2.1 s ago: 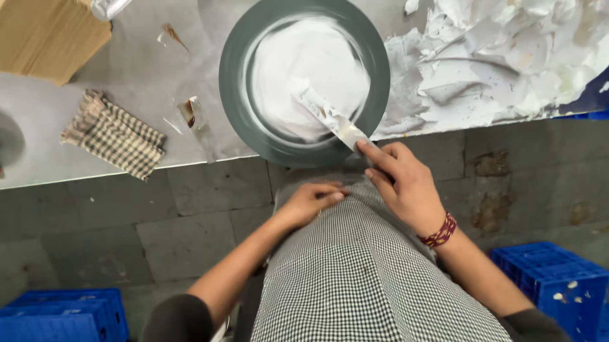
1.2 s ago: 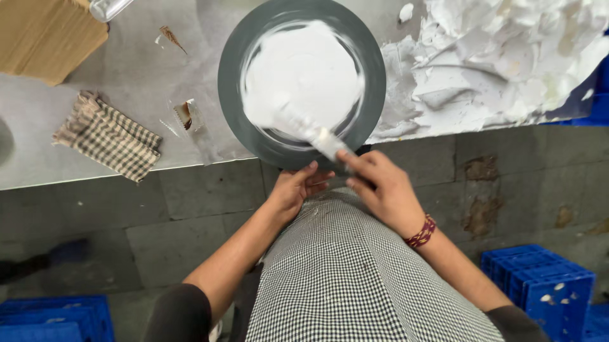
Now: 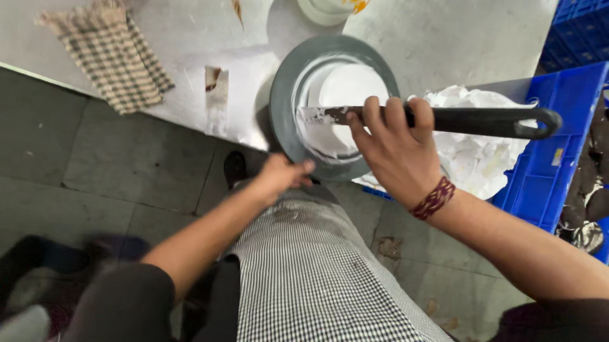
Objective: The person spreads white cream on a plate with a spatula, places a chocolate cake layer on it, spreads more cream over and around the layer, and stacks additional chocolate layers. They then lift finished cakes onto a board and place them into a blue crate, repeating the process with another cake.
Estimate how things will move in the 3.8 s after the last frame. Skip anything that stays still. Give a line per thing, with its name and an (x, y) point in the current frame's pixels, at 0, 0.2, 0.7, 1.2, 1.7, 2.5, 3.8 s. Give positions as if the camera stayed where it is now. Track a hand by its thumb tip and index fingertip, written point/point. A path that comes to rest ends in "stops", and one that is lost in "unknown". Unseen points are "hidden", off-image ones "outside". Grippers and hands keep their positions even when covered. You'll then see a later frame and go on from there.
grey-green cake turntable: (335, 108) (334, 106) (318, 108) (297, 101) (308, 108) (339, 106) (331, 106)
round white frosted cake: (350, 105) (350, 103) (328, 107) (297, 102) (314, 107) (353, 102) (344, 101)
black-handled icing spatula: (419, 119) (445, 143) (468, 118) (433, 211) (411, 194) (436, 136) (417, 109)
left hand: (308, 159)/(306, 156) (297, 144)/(290, 146) (300, 174)/(298, 162) (286, 175)/(287, 169) (258, 141)/(257, 146) (300, 146)/(299, 148) (322, 185)/(320, 185)
right hand: (373, 143)/(358, 116) (387, 158)/(372, 132) (453, 131)/(460, 108) (425, 217)/(437, 203) (421, 180)/(419, 165) (382, 153)/(365, 127) (364, 121)/(359, 103)

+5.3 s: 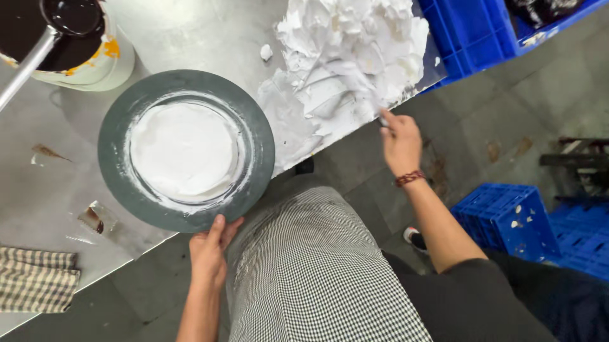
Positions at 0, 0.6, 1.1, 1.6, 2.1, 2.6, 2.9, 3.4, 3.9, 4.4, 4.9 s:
grey-green cake turntable: (187, 151) (198, 147) (214, 128) (219, 125) (217, 127) (214, 128) (216, 129) (202, 140) (195, 152) stops
round white frosted cake: (185, 152) (202, 145) (220, 113) (224, 109) (220, 110) (218, 113) (221, 119) (205, 136) (192, 151) stops
black-handled icing spatula: (385, 122) (354, 140) (238, 114) (232, 132) (234, 138) (257, 126) (265, 116) (278, 103) (343, 169) (294, 169) (281, 168)
left hand: (221, 217)/(226, 212) (185, 214)/(189, 219) (197, 183)/(207, 181) (221, 178)/(228, 182) (217, 181)/(220, 184) (49, 204)/(53, 187) (180, 213)/(203, 196) (176, 226)/(204, 210) (269, 212)/(278, 210) (307, 186)/(291, 151) (292, 203)/(273, 160)
right hand: (381, 125)/(379, 104) (355, 127)/(347, 116) (237, 149)/(202, 151) (225, 175)/(187, 170) (223, 181)/(180, 174) (244, 177)/(217, 170) (251, 166)/(229, 158) (293, 134)/(275, 129) (343, 167)/(335, 150) (303, 169)/(291, 163) (292, 179)/(282, 164)

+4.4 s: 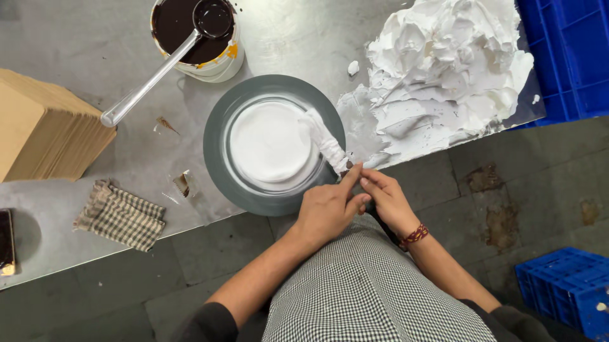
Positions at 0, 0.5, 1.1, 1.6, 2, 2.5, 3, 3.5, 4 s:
grey-green cake turntable: (274, 144) (276, 144) (276, 141) (276, 141) (274, 141) (256, 143) (272, 141) stops
round white frosted cake: (272, 142) (274, 142) (275, 140) (275, 141) (274, 140) (251, 143) (271, 139) stops
black-handled icing spatula: (356, 181) (345, 176) (338, 183) (337, 184) (329, 195) (428, 156) (437, 174) (319, 196) (316, 200)
left hand: (367, 199)/(358, 162) (348, 211)/(340, 167) (339, 219)/(329, 176) (336, 222)/(327, 178) (326, 231)/(320, 191) (174, 142)/(173, 136) (375, 212)/(379, 206) (315, 241)/(322, 173) (308, 237)/(318, 181)
right hand: (364, 182)/(353, 173) (353, 189)/(347, 173) (346, 197)/(335, 177) (344, 199)/(332, 178) (335, 209)/(320, 189) (411, 173)/(433, 148) (429, 197)/(457, 166) (322, 214)/(315, 154) (316, 232)/(310, 164)

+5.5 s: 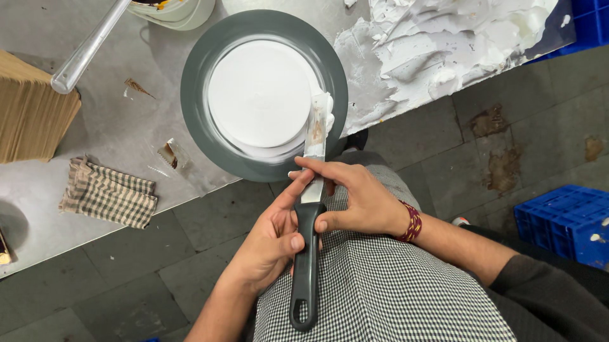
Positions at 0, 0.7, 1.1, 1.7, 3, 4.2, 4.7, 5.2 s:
round white frosted cake: (261, 93) (256, 98) (260, 95) (262, 96) (252, 99) (271, 89) stops
black-handled icing spatula: (310, 198) (418, 111) (435, 182) (385, 155) (459, 118) (194, 132) stops
serrated metal icing scraper: (182, 165) (182, 165) (182, 165) (182, 165) (182, 165) (213, 185) (235, 215) (299, 148)
left hand: (303, 239)/(310, 175) (303, 124)/(303, 101) (283, 163)/(302, 166) (382, 172)/(377, 132) (265, 180)/(276, 173) (223, 199)/(244, 191) (290, 219)/(309, 230) (215, 96)/(231, 102)
right hand: (317, 232)/(298, 156) (414, 99)/(410, 105) (425, 176)/(422, 179) (387, 161)/(385, 141) (430, 135)/(452, 108) (286, 185)/(285, 153) (275, 218)/(258, 211) (310, 143)/(290, 118)

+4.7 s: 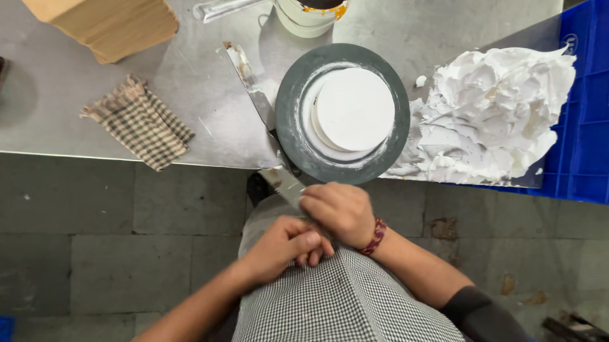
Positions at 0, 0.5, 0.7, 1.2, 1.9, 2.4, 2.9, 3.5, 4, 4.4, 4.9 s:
grey-green cake turntable: (343, 114) (341, 114) (342, 113) (342, 113) (344, 113) (341, 115) (338, 117) (343, 115) (343, 115) (324, 114) (330, 119)
round white frosted cake: (353, 109) (356, 108) (358, 106) (357, 106) (359, 106) (354, 107) (349, 109) (355, 110) (355, 110) (330, 108) (339, 115)
black-handled icing spatula: (262, 106) (262, 106) (262, 106) (262, 106) (262, 106) (262, 106) (262, 106) (232, 127) (194, 127) (446, 191) (422, 175)
serrated metal icing scraper: (290, 190) (359, 164) (352, 154) (358, 154) (362, 155) (362, 155) (414, 191) (299, 216) (239, 131) stops
left hand: (311, 222)/(318, 240) (283, 93)/(287, 106) (312, 133)/(308, 141) (329, 168)/(326, 178) (335, 185)/(334, 188) (280, 113)/(271, 117) (270, 138)/(272, 138) (250, 174)/(261, 179) (245, 213)/(249, 205) (265, 91)/(260, 94) (406, 211)/(411, 184)
right hand: (313, 211)/(306, 197) (365, 164)/(367, 136) (360, 156)/(361, 123) (365, 155)/(366, 120) (367, 156)/(368, 122) (363, 159)/(356, 127) (422, 184)/(414, 183) (334, 210)/(334, 204) (244, 157)/(221, 165) (431, 190)/(409, 195) (392, 207)/(390, 195)

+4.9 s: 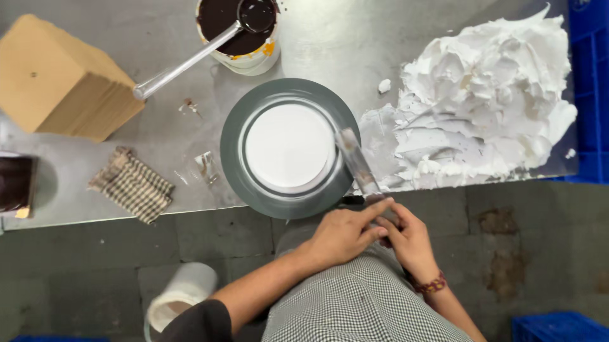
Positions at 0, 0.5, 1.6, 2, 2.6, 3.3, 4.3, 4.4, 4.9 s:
round white frosted cake: (290, 146) (291, 148) (299, 148) (296, 146) (275, 138) (271, 132) (294, 144) stops
black-handled icing spatula: (375, 198) (350, 180) (319, 175) (288, 191) (452, 217) (429, 220) (406, 271) (411, 265) (422, 223)
long-handled steel ladle: (211, 47) (211, 47) (211, 47) (211, 47) (211, 47) (211, 47) (227, 42) (218, 33) (206, 52)
left hand: (380, 232)/(385, 201) (366, 224)/(371, 185) (347, 226)/(352, 182) (317, 239)/(326, 199) (295, 231)/(302, 222) (257, 197)/(273, 198) (205, 67)/(189, 63) (192, 62)/(177, 58) (188, 79)/(193, 88)
right hand: (383, 223)/(381, 209) (362, 211)/(362, 199) (349, 205)/(354, 191) (327, 222)/(328, 205) (440, 216)/(451, 201) (402, 217)/(426, 198) (400, 269)/(399, 273) (404, 264)/(406, 265) (409, 232)/(415, 224)

